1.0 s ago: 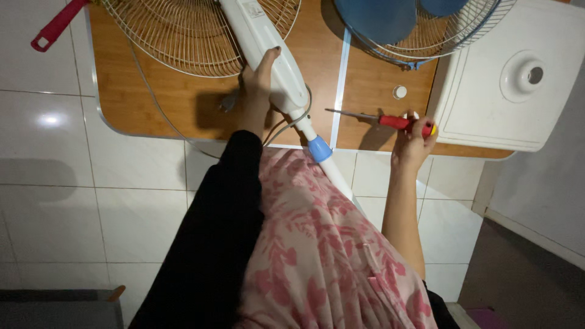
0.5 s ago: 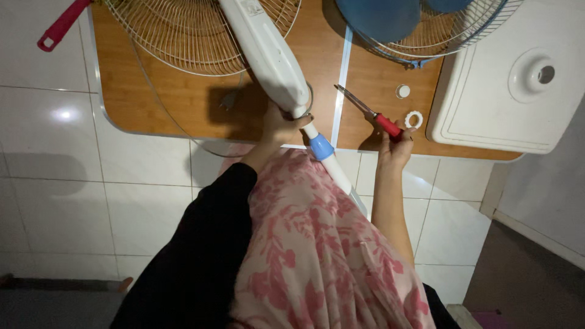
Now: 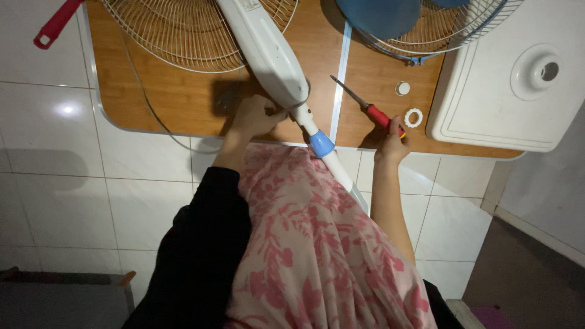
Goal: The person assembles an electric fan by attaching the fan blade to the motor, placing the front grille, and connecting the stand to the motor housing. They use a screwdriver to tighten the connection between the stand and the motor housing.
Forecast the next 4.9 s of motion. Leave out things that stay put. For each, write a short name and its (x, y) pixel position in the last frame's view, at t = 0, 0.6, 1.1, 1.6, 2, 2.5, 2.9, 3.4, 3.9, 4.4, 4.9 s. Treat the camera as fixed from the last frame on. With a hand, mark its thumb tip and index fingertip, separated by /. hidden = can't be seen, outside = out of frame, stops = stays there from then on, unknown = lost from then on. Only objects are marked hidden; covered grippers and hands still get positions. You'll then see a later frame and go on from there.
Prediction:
white fan body with pole and rear grille: (272, 57) (272, 57) (273, 56) (273, 49) (267, 43) (296, 25) (296, 25) (296, 25) (296, 25) (286, 28) (301, 46)
left hand: (287, 117)/(274, 115) (287, 115)/(282, 109) (261, 64)/(262, 71) (266, 70)/(264, 74) (260, 69)/(260, 74) (233, 67)/(116, 17) (389, 94)/(364, 27) (366, 150)/(370, 133) (262, 19)/(212, 13) outside/(219, 6) (208, 6)/outside
right hand: (399, 120)/(396, 124) (384, 117)/(398, 126) (322, 141)/(331, 121) (299, 137)/(309, 109) (305, 135)/(334, 96) (464, 118)/(569, 157) (435, 85)/(457, 48) (430, 69)/(424, 58) (334, 146)/(343, 124) (311, 162)/(315, 143) (340, 161)/(347, 141)

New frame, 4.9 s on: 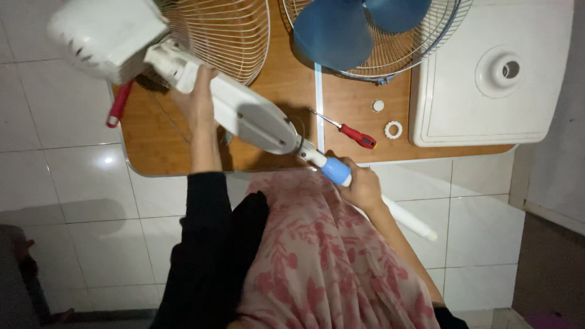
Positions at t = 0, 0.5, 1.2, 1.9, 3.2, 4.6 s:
white fan body with pole and rear grille: (245, 113) (182, 225) (265, 152) (243, 154) (246, 139) (267, 121)
left hand: (205, 70)/(190, 63) (159, 134)/(155, 103) (235, 52)/(244, 47) (239, 62)/(228, 44) (213, 60)/(172, 69) (264, 99)/(251, 75)
right hand: (336, 181)/(340, 162) (350, 227)/(351, 212) (377, 209)/(387, 199) (394, 210)/(401, 198) (285, 152)/(287, 125) (297, 126)/(302, 115)

